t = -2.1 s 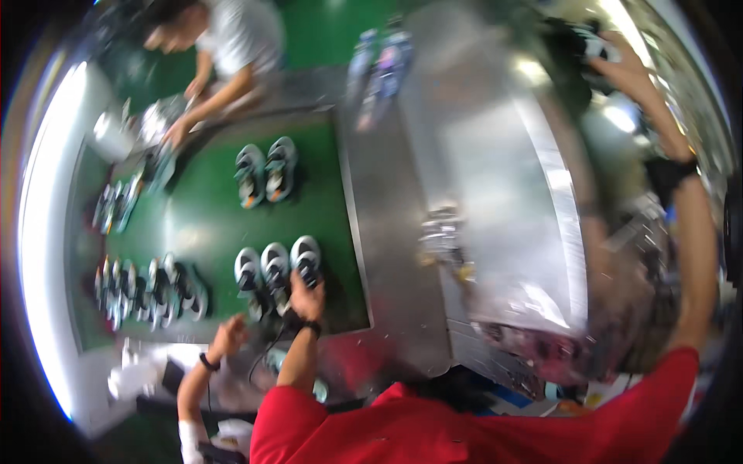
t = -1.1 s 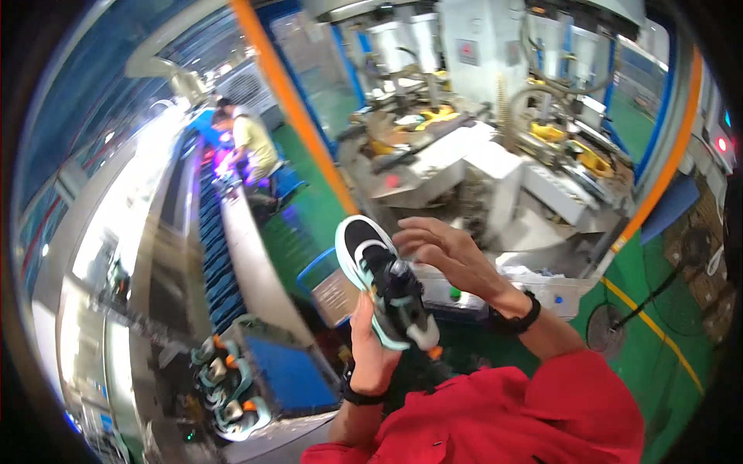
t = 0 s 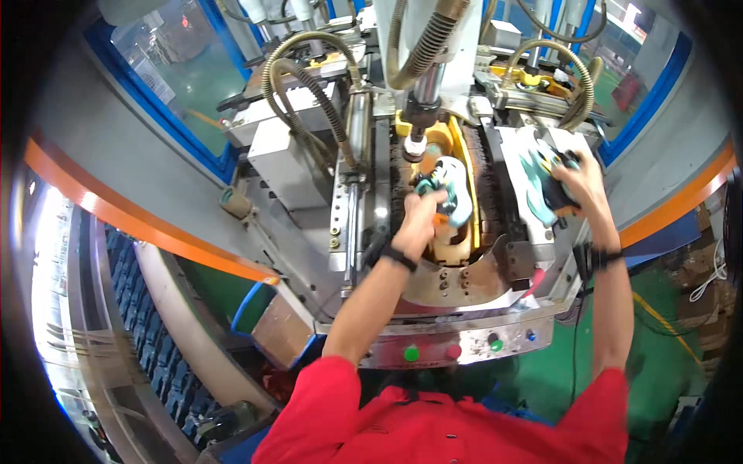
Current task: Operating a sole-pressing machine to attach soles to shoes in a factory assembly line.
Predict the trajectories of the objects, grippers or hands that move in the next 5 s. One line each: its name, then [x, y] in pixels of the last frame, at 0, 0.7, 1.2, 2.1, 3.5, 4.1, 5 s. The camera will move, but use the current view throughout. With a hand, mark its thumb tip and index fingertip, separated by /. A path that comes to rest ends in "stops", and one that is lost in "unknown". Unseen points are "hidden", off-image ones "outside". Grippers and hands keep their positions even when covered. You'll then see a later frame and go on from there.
black and mint sneaker: [548, 176] [426, 164] [426, 164] hidden hidden hidden hidden
black and mint sneaker: [447, 193] [314, 433] outside outside hidden hidden hidden
black and mint sneaker: outside outside outside hidden [387, 462] [606, 312] [433, 176]
black and mint sneaker: hidden hidden hidden hidden hidden [453, 176] [329, 375]
left hand: [444, 194]/[443, 190] [334, 450]/[323, 438] outside outside [370, 436]/[361, 409] [467, 189]/[444, 190] [332, 410]/[319, 390]
right hand: [556, 174]/[566, 157] [399, 212]/[397, 197] [378, 319]/[374, 315] outside [403, 449]/[397, 415] [605, 325]/[616, 297] [429, 162]/[441, 152]

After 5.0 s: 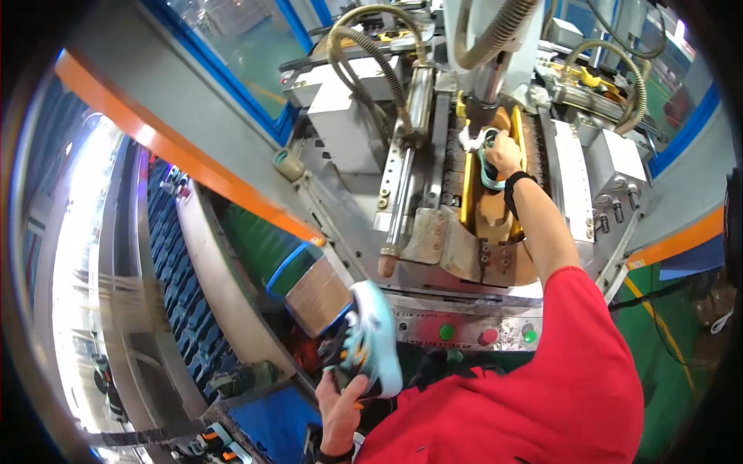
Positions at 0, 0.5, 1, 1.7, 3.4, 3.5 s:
black and mint sneaker: [493, 159] [488, 182] hidden hidden hidden hidden
black and mint sneaker: [367, 340] [376, 390] [374, 453] outside hidden hidden
black and mint sneaker: hidden hidden outside outside [534, 412] [557, 390]
left hand: [363, 377]/[353, 355] [373, 417]/[369, 410] outside/[372, 463] outside [488, 357]/[483, 320] [500, 337]/[499, 304]
right hand: [490, 146]/[503, 138] [430, 285]/[430, 282] [372, 297]/[366, 291] unknown

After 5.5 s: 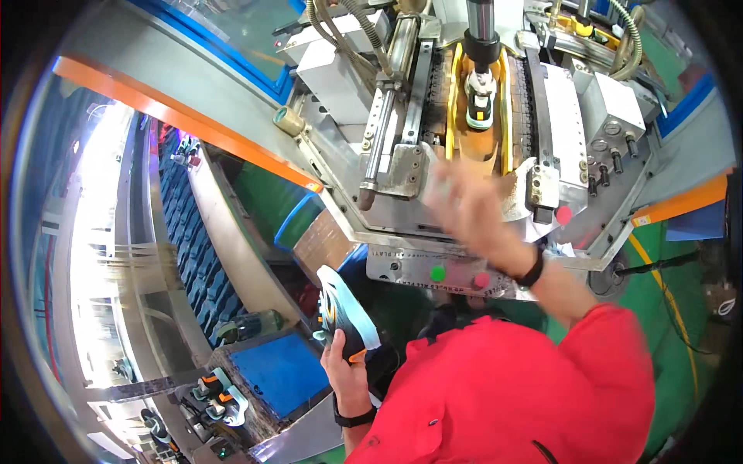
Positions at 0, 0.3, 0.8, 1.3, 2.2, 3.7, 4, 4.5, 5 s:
black and mint sneaker: [345, 313] [347, 306] [343, 356] [355, 433] outside hidden hidden hidden [369, 461]
black and mint sneaker: [228, 406] [228, 406] [228, 406] [228, 406] [230, 410] [608, 163] [513, 100] [461, 99] [473, 107]
black and mint sneaker: hidden hidden hidden hidden hidden [478, 97] [458, 183] [325, 336] [365, 397]
left hand: [338, 332]/[342, 324] [342, 324]/[346, 315] [352, 364]/[350, 355] [363, 421]/[366, 417] [381, 455]/outside [484, 107]/[468, 100] [439, 205]/[445, 198] [330, 359]/[329, 352] [368, 403]/[370, 399]
right hand: [442, 189]/[443, 174] outside outside unknown

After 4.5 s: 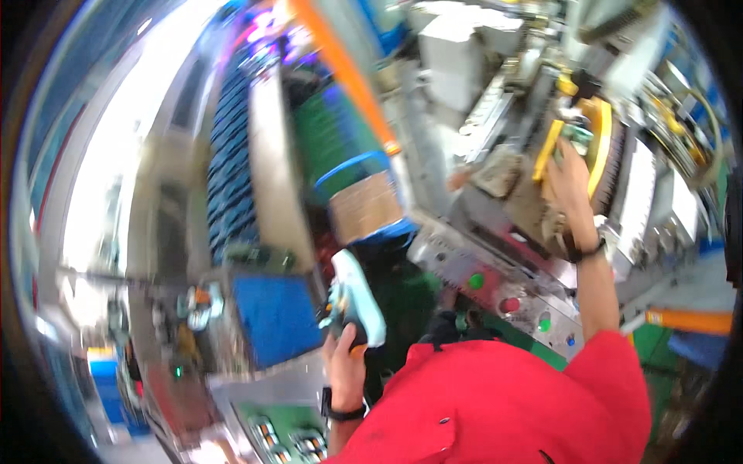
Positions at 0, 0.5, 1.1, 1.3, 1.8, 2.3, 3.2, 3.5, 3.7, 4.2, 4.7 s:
black and mint sneaker: hidden hidden hidden hidden hidden hidden [612, 165] [597, 145] [601, 176] [386, 237] [388, 320]
black and mint sneaker: [353, 302] [350, 373] [311, 413] [309, 415] [303, 417] hidden hidden hidden hidden hidden hidden
black and mint sneaker: hidden hidden [137, 388] [143, 383] [130, 342] [316, 347] [648, 340] [670, 317] [675, 232] [585, 145] [588, 149]
left hand: [350, 328]/[350, 319] [351, 380]/[353, 377] [316, 409]/[310, 417] [313, 411]/[314, 423] [308, 410]/[303, 422] [305, 355]/[330, 336] [618, 187]/[603, 176] [598, 160]/[586, 146] [601, 170]/[600, 170] [370, 267]/[371, 255] [384, 338]/[385, 328]
right hand: [552, 156]/[558, 141] [475, 245]/[473, 239] [131, 363]/[125, 377] [144, 381]/[139, 385] [87, 333]/[84, 315] [291, 313]/[298, 291] [646, 360]/[661, 348] [671, 333]/[685, 325] [688, 227]/[695, 222] [587, 139]/[602, 136] [477, 255]/[475, 250]

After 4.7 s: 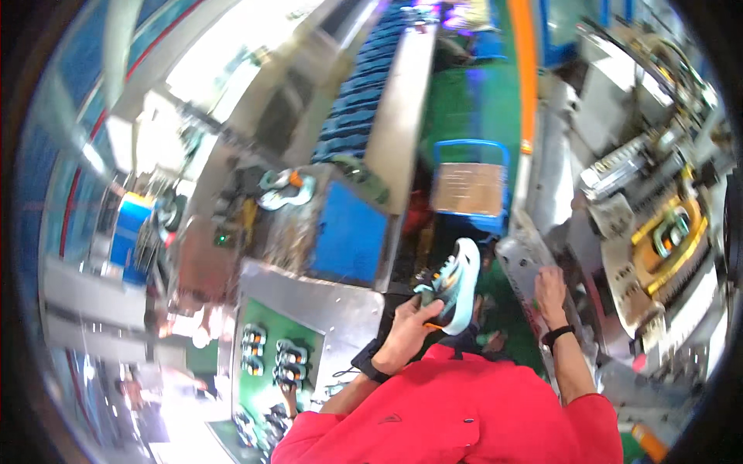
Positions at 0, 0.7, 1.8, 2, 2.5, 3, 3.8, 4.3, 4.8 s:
black and mint sneaker: [450, 288] [302, 328] hidden hidden hidden hidden hidden hidden hidden
black and mint sneaker: hidden hidden hidden hidden hidden [688, 287] [632, 265] [499, 214] [510, 233]
black and mint sneaker: hidden hidden [177, 174] [189, 205] [484, 275] [656, 407] [681, 250] [684, 229] [684, 229]
left hand: [438, 302]/[442, 294] [314, 329]/[315, 329] [300, 304]/[310, 295] [249, 266]/[267, 235] [484, 236]/[507, 228] [677, 306]/[669, 284] [606, 259]/[609, 258] [455, 230]/[463, 218] [468, 237]/[476, 229]
right hand: [542, 276]/[542, 270] [282, 158]/[265, 150] [164, 166]/[170, 158] [211, 198]/[209, 177] [479, 332]/[564, 277] [636, 417]/[651, 413] [689, 244]/[693, 254] [648, 240]/[660, 239] [525, 278]/[530, 269]

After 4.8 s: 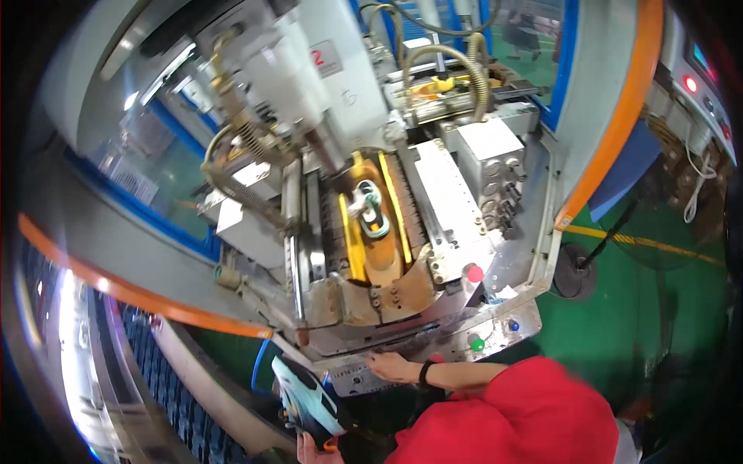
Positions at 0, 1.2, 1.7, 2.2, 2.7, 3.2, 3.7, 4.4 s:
black and mint sneaker: [309, 404] outside outside outside hidden hidden hidden hidden
black and mint sneaker: hidden hidden hidden hidden hidden [378, 251] [370, 203] [276, 370]
black and mint sneaker: outside outside outside outside outside [384, 344] [488, 222] [373, 207]
left hand: [304, 433]/[303, 421] outside outside outside outside [364, 350]/[368, 333] [381, 215]/[368, 214] [305, 408]/[300, 396]

